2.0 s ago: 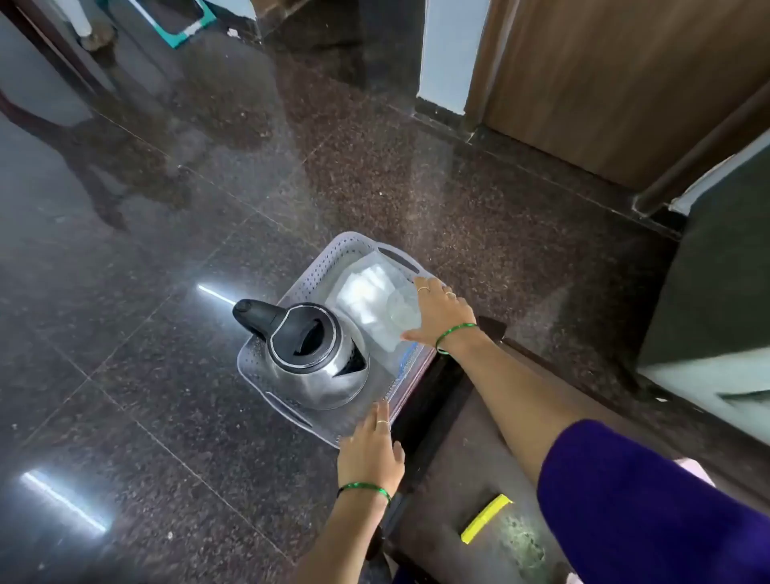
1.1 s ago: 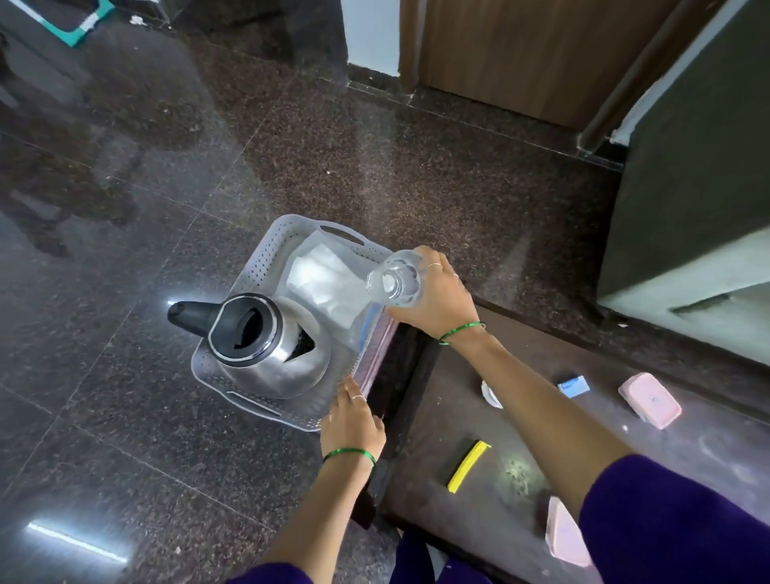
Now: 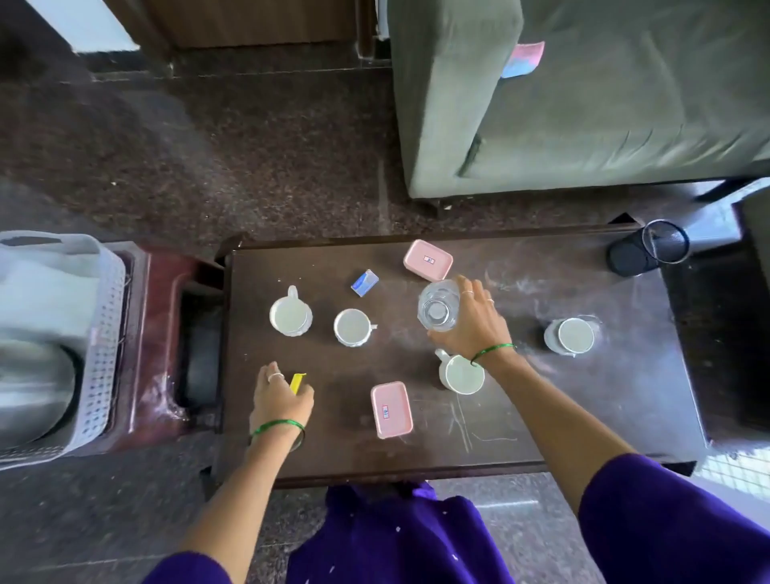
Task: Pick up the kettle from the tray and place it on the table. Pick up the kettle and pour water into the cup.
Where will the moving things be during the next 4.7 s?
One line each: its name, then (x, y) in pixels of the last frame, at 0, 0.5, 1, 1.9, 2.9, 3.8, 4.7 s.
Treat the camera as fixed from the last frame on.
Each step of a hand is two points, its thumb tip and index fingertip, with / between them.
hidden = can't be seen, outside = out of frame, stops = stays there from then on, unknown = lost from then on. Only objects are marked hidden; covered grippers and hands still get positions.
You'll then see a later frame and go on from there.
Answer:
steel kettle with black handle: (22, 391) (22, 391) (22, 391) (22, 391) (0, 386) outside (287, 366)
left hand: (302, 385)/(270, 363) (352, 403)/(320, 379) (357, 407)/(327, 384) (67, 459)/(29, 424) outside outside (192, 355)/(184, 280)
right hand: (430, 332)/(453, 284) (430, 336)/(442, 285) (430, 338)/(444, 291) (187, 384)/(181, 317) outside outside (344, 362)/(338, 342)

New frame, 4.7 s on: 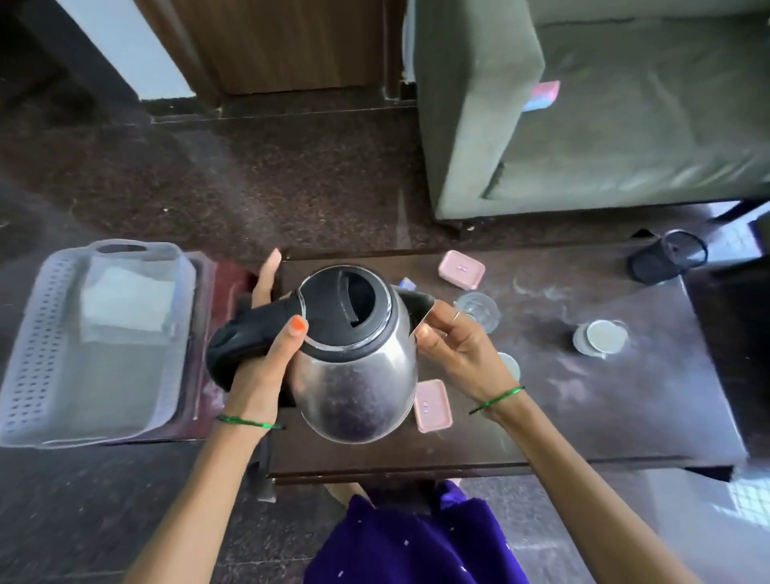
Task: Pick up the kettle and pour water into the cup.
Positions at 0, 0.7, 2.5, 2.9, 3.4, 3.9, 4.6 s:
steel kettle with black handle: (346, 352) (449, 346) (446, 336) stops
left hand: (308, 309)/(288, 260) (443, 315)/(444, 292) (452, 304)/(434, 289) (453, 307)/(437, 294) (459, 304)/(436, 289) (462, 302)/(438, 289) (455, 308)/(440, 293)
right hand: (414, 330)/(403, 319) (477, 334)/(462, 315) (472, 346)/(482, 302) stops

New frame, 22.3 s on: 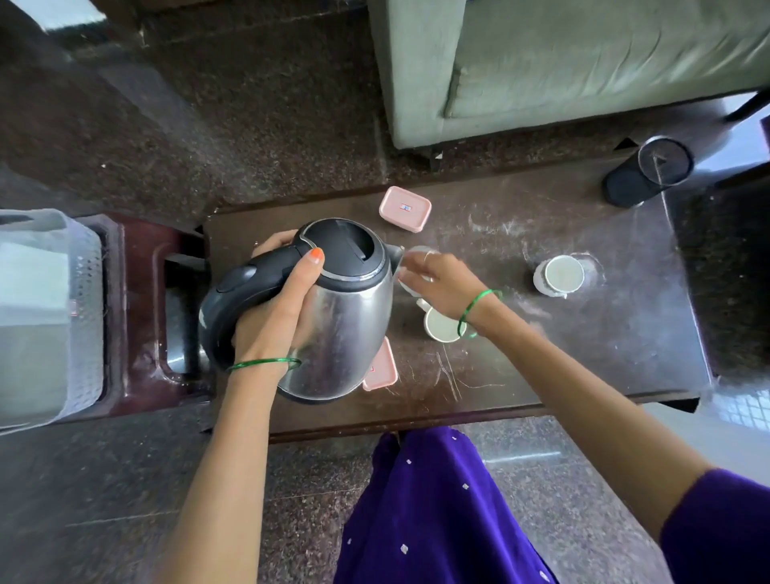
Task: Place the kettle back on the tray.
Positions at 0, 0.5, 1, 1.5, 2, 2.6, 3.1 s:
steel kettle with black handle: (327, 307) (242, 321) (31, 408) outside outside outside outside
left hand: (316, 247)/(314, 233) (144, 270)/(169, 261) outside outside outside outside outside
right hand: (402, 274)/(392, 270) (331, 262)/(306, 267) (124, 325)/(104, 319) outside outside outside outside

